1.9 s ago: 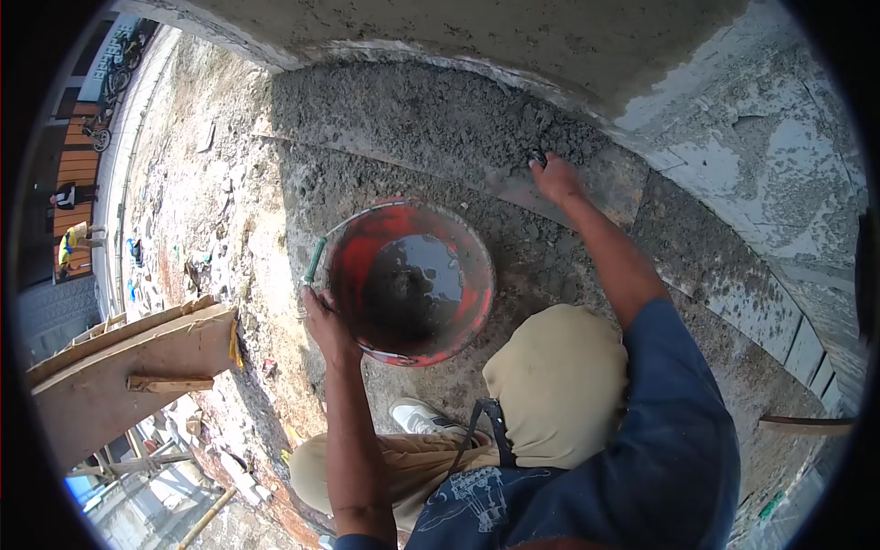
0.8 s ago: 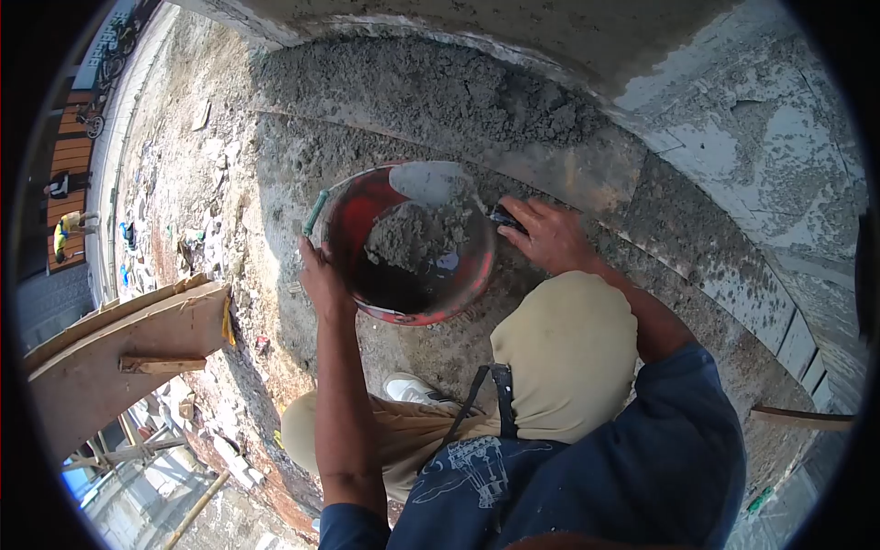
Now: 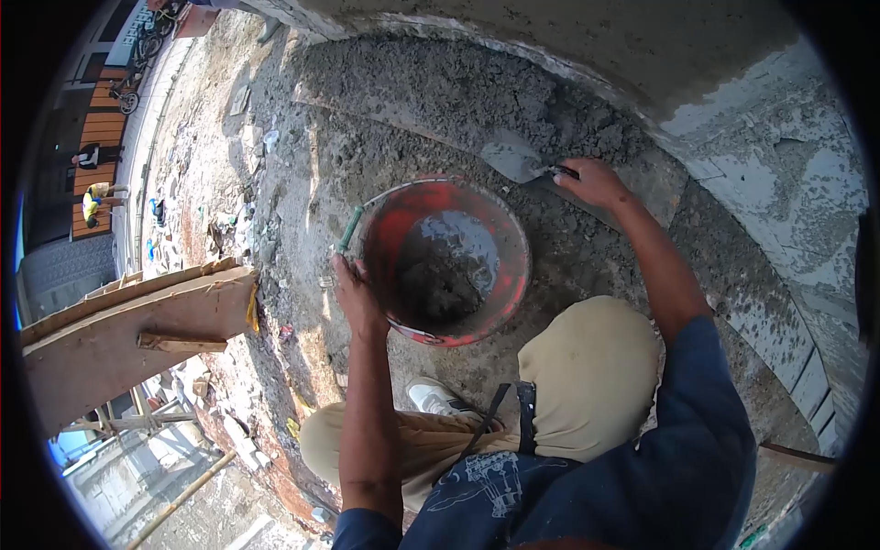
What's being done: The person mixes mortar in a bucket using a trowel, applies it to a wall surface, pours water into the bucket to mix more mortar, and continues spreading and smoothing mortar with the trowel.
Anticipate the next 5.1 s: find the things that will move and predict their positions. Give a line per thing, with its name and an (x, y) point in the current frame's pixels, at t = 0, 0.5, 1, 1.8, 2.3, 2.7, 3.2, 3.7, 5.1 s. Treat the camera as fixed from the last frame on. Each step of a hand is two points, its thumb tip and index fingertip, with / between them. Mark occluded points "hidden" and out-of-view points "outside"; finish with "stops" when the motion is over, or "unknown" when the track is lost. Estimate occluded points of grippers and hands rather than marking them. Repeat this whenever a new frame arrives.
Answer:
steel trowel with black handle: (529, 162) (481, 125) (503, 142) (542, 121) (568, 119) (513, 189) (610, 182) (624, 146) (477, 281)
left hand: (337, 256)/(364, 259) (347, 257)/(359, 268) (334, 252)/(358, 251) (336, 246)/(364, 258) (337, 244)/(364, 252) (337, 239)/(367, 246) (336, 247)/(360, 243) (345, 242)/(363, 244) (343, 234)/(373, 241)
right hand: (559, 176)/(566, 163) (496, 134)/(504, 134) (522, 147)/(523, 161) (539, 134)/(554, 135) (574, 147)/(589, 147) (556, 231)/(563, 205) (629, 192)/(637, 188) (630, 164)/(644, 159) (494, 295)/(499, 271)

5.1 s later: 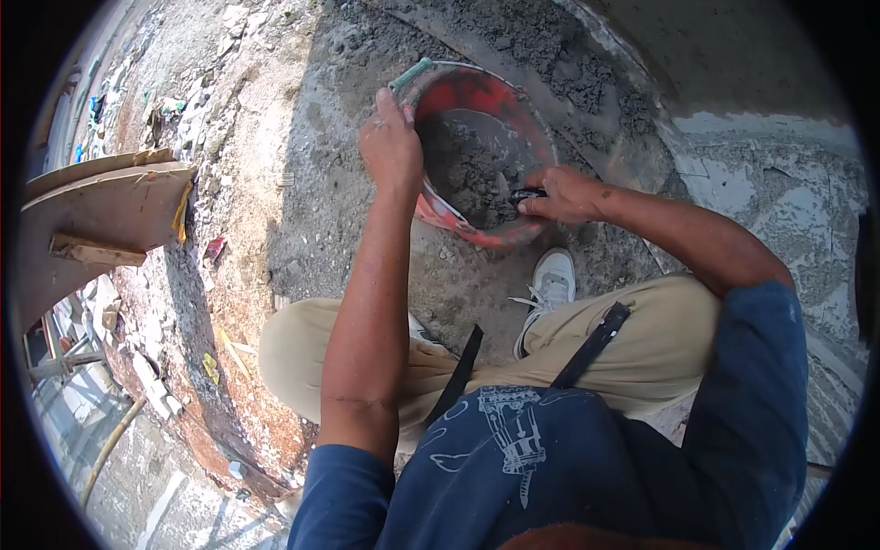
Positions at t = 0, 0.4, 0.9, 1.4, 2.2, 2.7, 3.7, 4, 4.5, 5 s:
steel trowel with black handle: (506, 192) (455, 152) (463, 133) (523, 170) (469, 174) (511, 160) (474, 169) (463, 126) (504, 141) (485, 199)
left hand: (390, 93)/(409, 117) (388, 88)/(410, 117) (379, 94)/(404, 122) (376, 102)/(403, 124) (384, 103)/(402, 130) (386, 104)/(408, 128) (379, 110)/(404, 138) (395, 100)/(413, 124) (386, 110)/(408, 130) (387, 104)/(402, 135)
right hand: (527, 208)/(528, 188) (503, 165)/(489, 160) (499, 142)/(494, 134) (549, 178)/(550, 167) (519, 181)/(507, 179) (542, 163)/(534, 156) (518, 177)/(506, 169) (490, 138)/(488, 137) (531, 143)/(526, 143) (512, 219)/(512, 212)

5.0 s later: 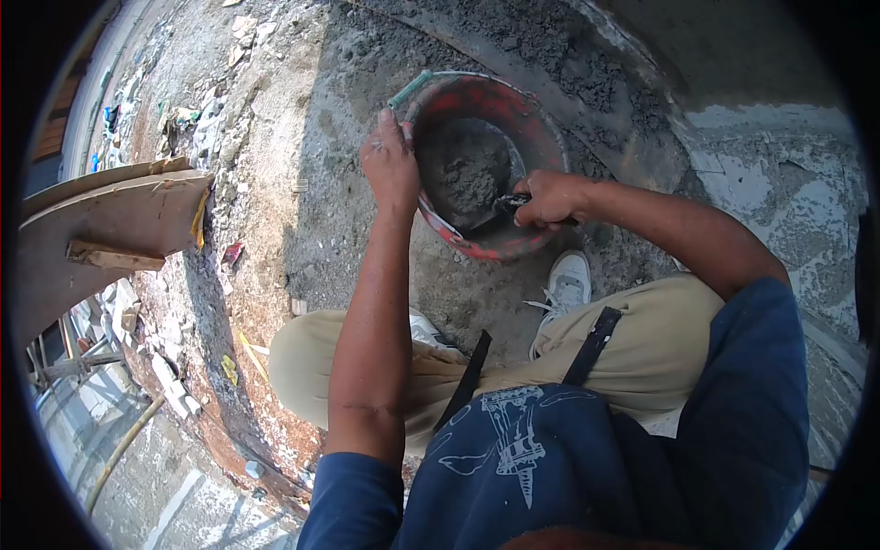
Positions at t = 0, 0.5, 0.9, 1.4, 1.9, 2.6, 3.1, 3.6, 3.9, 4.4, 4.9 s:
steel trowel with black handle: (495, 202) (464, 163) (470, 145) (501, 140) (466, 140) (532, 114) (536, 138) (496, 205) (498, 162) (491, 186) (536, 199)
left hand: (390, 111)/(408, 140) (387, 111)/(408, 141) (393, 108)/(414, 134) (400, 110)/(420, 129) (402, 108)/(419, 126) (386, 115)/(409, 143) (426, 110)/(441, 126) (409, 111)/(424, 138) (394, 114)/(401, 141) (390, 108)/(411, 136) (390, 111)/(413, 140)
right hand: (522, 221)/(523, 214) (502, 180)/(489, 173) (504, 163)/(500, 158) (534, 149)/(528, 148) (505, 153)/(496, 145) (608, 136)/(592, 124) (569, 143)/(558, 135) (511, 234)/(517, 234) (530, 186)/(533, 190) (550, 193)/(533, 190) (571, 205)/(564, 194)

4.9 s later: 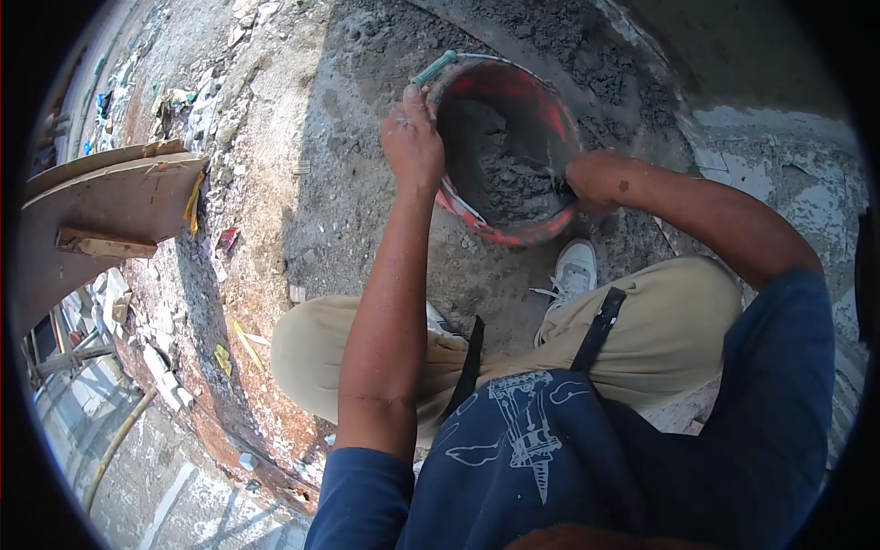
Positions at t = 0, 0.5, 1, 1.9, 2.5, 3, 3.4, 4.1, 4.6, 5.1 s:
red bucket with green handle grip: (503, 150) (500, 150) (505, 152) (501, 147) (525, 151) (461, 158) (469, 155) hidden hidden outside
steel trowel with black handle: (553, 186) (510, 167) (511, 160) (511, 160) (504, 119) (501, 128) (453, 129) hidden hidden hidden
left hand: (412, 88)/(433, 119) (406, 91)/(429, 118) (411, 88)/(434, 120) (406, 87)/(424, 121) (430, 82)/(437, 109) (381, 138)/(389, 142) (421, 203)/(434, 204) unknown
right hand: (588, 194)/(581, 183) (555, 167)/(552, 164) (556, 176)/(548, 169) (529, 165)/(557, 184) (536, 123)/(541, 116) (548, 160)/(545, 154) (495, 155)/(488, 145) unknown

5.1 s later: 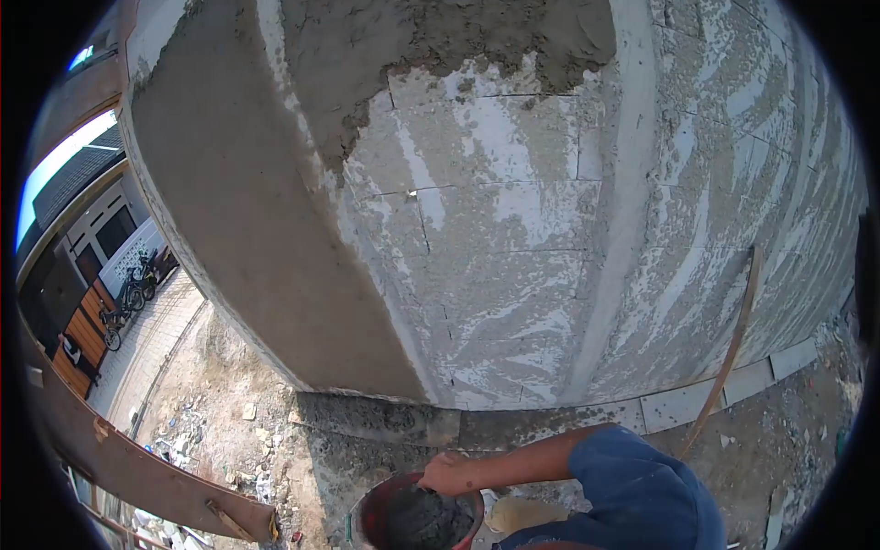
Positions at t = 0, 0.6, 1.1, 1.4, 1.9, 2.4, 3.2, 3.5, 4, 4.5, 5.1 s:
red bucket with green handle grip: (418, 518) (408, 458) (335, 455) (286, 462) (254, 447) (225, 432) (247, 385) (261, 394) (235, 419) (220, 417) (241, 410)
steel trowel with black handle: (418, 494) (431, 474) (345, 436) (322, 359) hidden (302, 210) (252, 409) (253, 396) (219, 325) (311, 350) (352, 203)
left hand: (415, 548)/(415, 545) (402, 489)/(398, 486) (317, 486)/(327, 485) (275, 481)/(281, 484) (253, 444)/(258, 448) (238, 428)/(243, 433) (228, 399)/(237, 395) (236, 409)/(246, 409) (222, 434)/(227, 436) (229, 417)/(233, 419) (228, 424)/(232, 426)
right hand: (447, 489)/(446, 490) (450, 476)/(435, 471) (363, 449)/(356, 446) (306, 399)/(323, 370) unknown

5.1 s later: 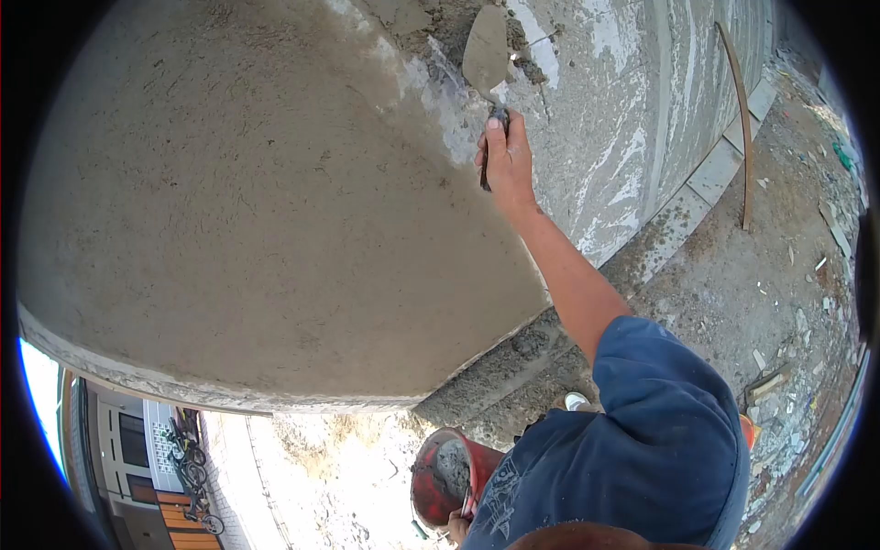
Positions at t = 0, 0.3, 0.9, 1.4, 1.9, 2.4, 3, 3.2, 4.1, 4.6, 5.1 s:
red bucket with green handle grip: (454, 478) (456, 464) (453, 464) (461, 436) (470, 404) (484, 401) (468, 425) (452, 448) (450, 477) (457, 458) (451, 447)
steel trowel with black handle: (490, 80) (445, 109) (453, 75) (441, 352) (469, 367) (505, 420) (511, 349) (661, 241) (478, 239) (448, 128) (519, 93)
left hand: (460, 506)/(465, 503) (463, 494)/(468, 492) (459, 470)/(464, 469) (469, 472)/(475, 469) (469, 447)/(457, 433) (484, 443)/(456, 420) (464, 471)/(464, 468) (451, 490)/(450, 488) (452, 498)/(455, 499) (462, 491)/(467, 492) (459, 481)/(464, 481)
right hand: (479, 133)/(485, 120) (449, 165)/(467, 146) (450, 129)/(469, 114) (490, 353)/(474, 340) (485, 366)/(479, 368) (528, 420)/(515, 415) (534, 388)/(515, 363) (638, 328)/(641, 261) (480, 286)/(488, 260) (445, 156)/(440, 167) (515, 112)/(501, 126)

